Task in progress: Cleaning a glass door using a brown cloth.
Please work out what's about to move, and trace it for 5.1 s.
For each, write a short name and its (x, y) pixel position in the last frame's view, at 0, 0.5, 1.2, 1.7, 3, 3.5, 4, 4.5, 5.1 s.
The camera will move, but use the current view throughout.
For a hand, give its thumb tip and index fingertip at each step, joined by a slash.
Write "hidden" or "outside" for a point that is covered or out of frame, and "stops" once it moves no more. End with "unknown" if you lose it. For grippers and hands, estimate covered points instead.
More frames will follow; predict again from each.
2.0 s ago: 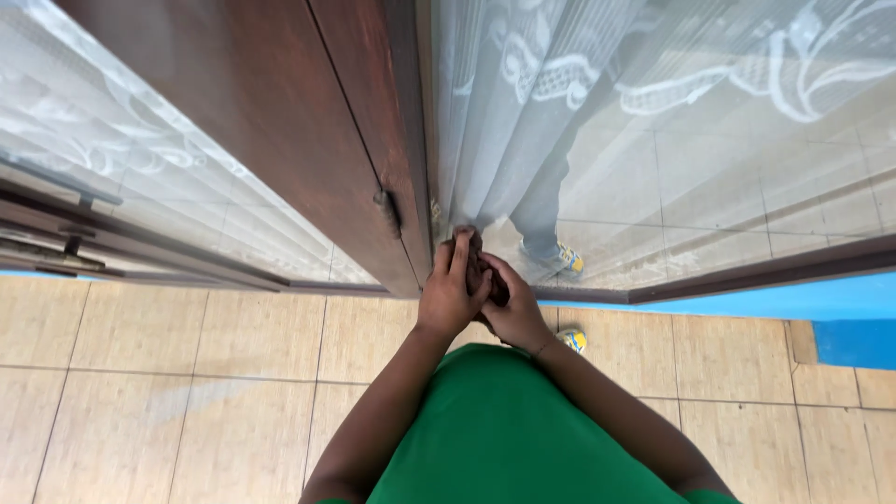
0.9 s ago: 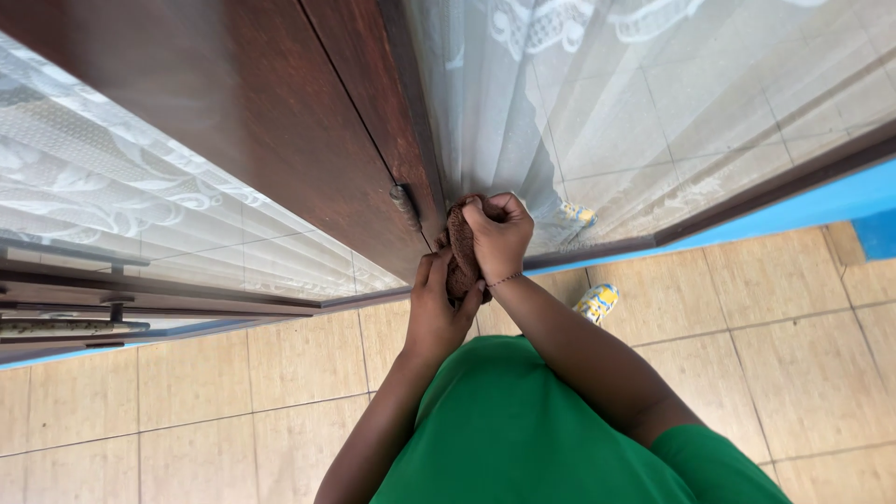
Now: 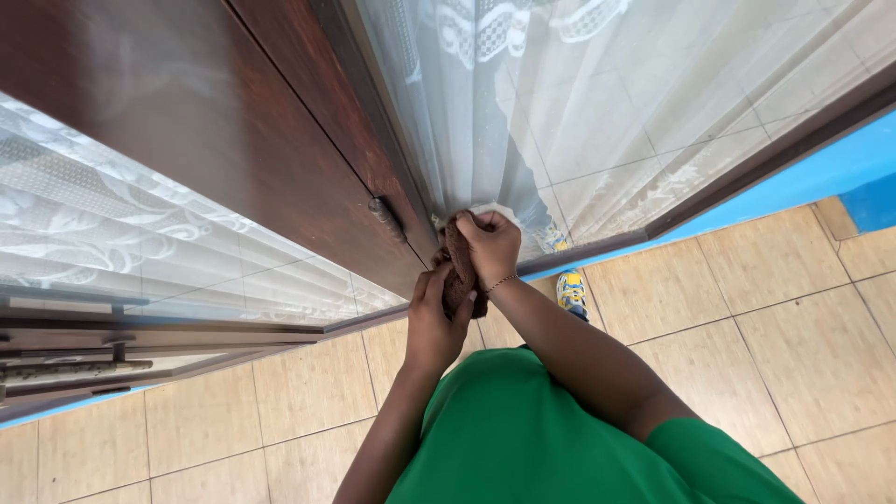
brown cloth: (461, 263) (450, 260) (453, 263) (440, 265) (890, 84) (756, 152) (586, 192) (826, 155) (743, 188)
left hand: (470, 293)/(451, 265) (459, 294)/(448, 268) (455, 294)/(448, 278) (410, 282)/(423, 266) (492, 183)/(490, 142) (428, 180)/(426, 141) (387, 212)/(369, 173) (375, 215)/(355, 177) (368, 221)/(345, 187)
right hand: (461, 214)/(470, 226) (450, 210)/(457, 224) (452, 216)/(457, 228) (475, 223)/(474, 225) (848, 88)/outside (728, 182)/(736, 157) (585, 227)/(582, 237) (775, 170)/(811, 151) (733, 184)/(751, 184)

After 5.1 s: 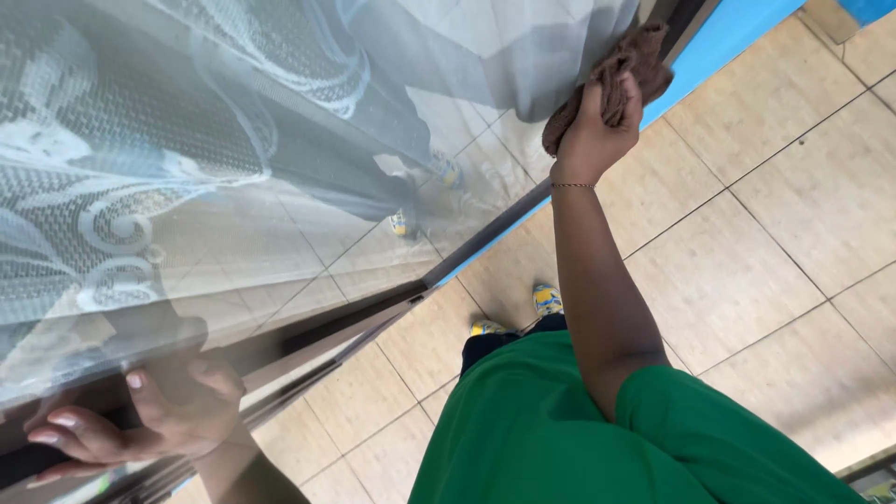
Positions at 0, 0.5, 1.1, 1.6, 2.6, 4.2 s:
brown cloth: (613, 81) (613, 81) (619, 86) (615, 91) (613, 83) (600, 66)
right hand: (598, 84)/(623, 70) (599, 70)/(614, 72) (604, 81)/(625, 78) (595, 87)/(615, 88) (593, 73)/(605, 80) (585, 59)/(589, 82)

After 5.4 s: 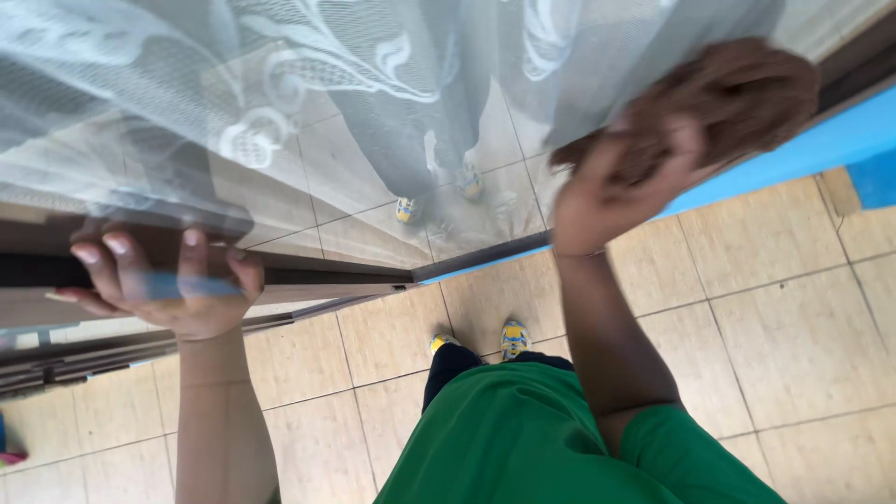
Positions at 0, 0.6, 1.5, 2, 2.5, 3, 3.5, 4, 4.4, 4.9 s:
brown cloth: (707, 109) (609, 173) (263, 487) outside outside outside outside outside outside outside
left hand: (227, 252)/(187, 222) (227, 283)/(185, 249) outside/(194, 458) outside outside outside outside outside outside outside
right hand: (610, 140)/(645, 130) (564, 214)/(595, 201) (304, 458)/(304, 442) outside outside outside outside outside outside outside

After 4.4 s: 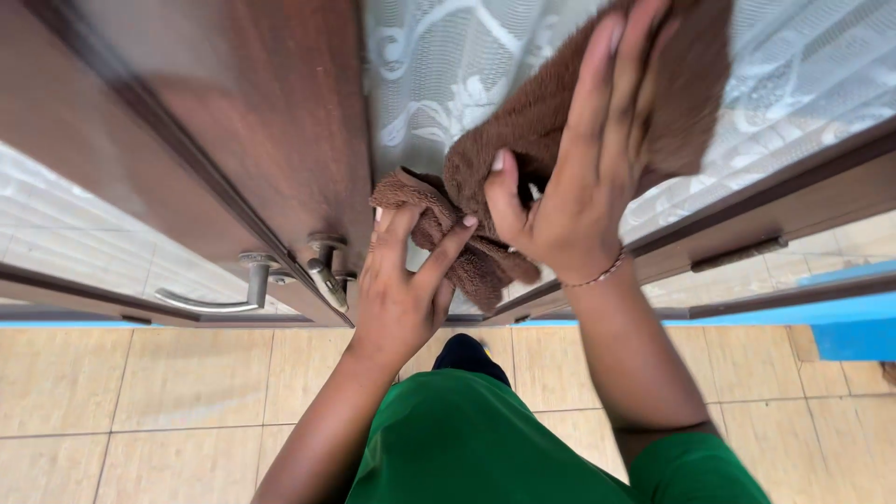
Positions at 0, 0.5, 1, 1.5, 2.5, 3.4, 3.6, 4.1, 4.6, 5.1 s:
brown cloth: (525, 154) (528, 181) (449, 253) (570, 163) (518, 213) (532, 208) (542, 210) (545, 203) (568, 210) (565, 216)
left hand: (441, 264)/(465, 226) (428, 278)/(449, 243) (426, 283)/(433, 264) (471, 241)/(486, 183) (482, 243)/(507, 195) (484, 236)/(508, 184) (480, 235)/(510, 189) (478, 235)/(506, 186) (478, 240)/(504, 188) (477, 246)/(503, 193)
right hand: (502, 153)/(602, 45) (531, 189)/(611, 110) (465, 278)/(453, 230) (540, 184)/(706, 72) (493, 230)/(541, 179) (508, 236)/(581, 164) (513, 225)/(592, 158) (511, 219)/(594, 149) (604, 218)/(650, 138) (623, 126)/(645, 141)

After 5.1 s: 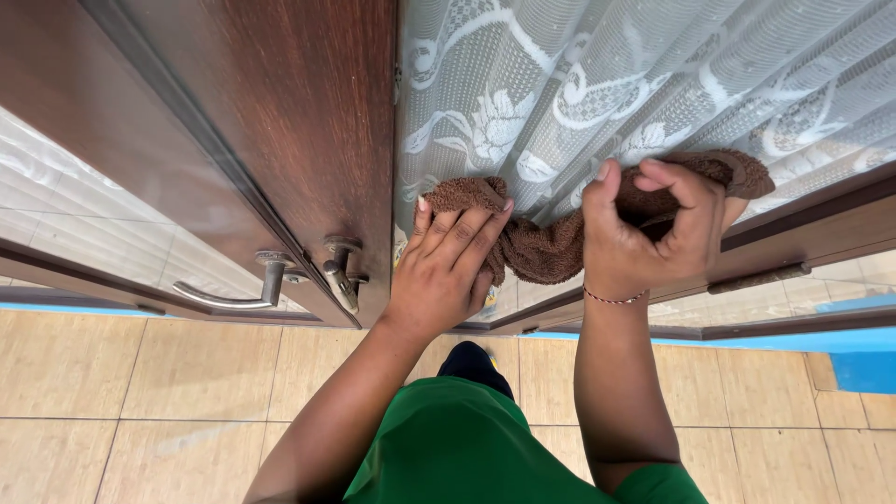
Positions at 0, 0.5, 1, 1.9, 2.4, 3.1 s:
brown cloth: (567, 235) (566, 235) (564, 239) (578, 230) (517, 243) (519, 255)
left hand: (480, 258)/(508, 208) (480, 259)/(507, 210) (480, 264)/(508, 214) (476, 265)/(507, 215) (476, 262)/(500, 222) (478, 260)/(499, 236)
right hand: (627, 153)/(649, 169) (631, 152)/(636, 169) (613, 158)/(623, 171) (667, 147)/(676, 160) (543, 198)/(571, 186) (561, 205)/(556, 208)

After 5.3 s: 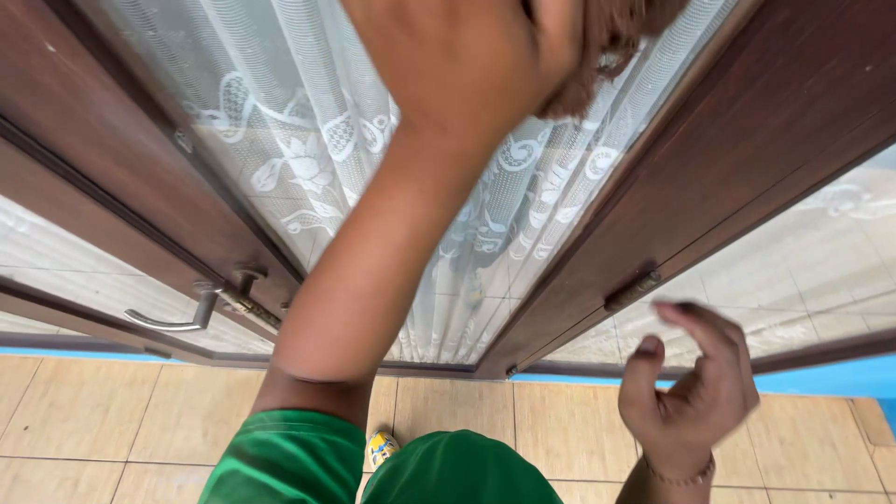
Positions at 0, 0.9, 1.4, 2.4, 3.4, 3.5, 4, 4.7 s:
brown cloth: hidden (523, 162) (397, 247) (361, 344) (373, 338) (355, 355) (314, 357) (330, 349)
right hand: (661, 331)/(665, 310) (598, 227)/(612, 194) (595, 221)/(606, 197) (385, 357)/(375, 331) (441, 305)/(368, 297) (406, 335)/(368, 325) (341, 401)/(378, 316) (394, 355)/(415, 310)

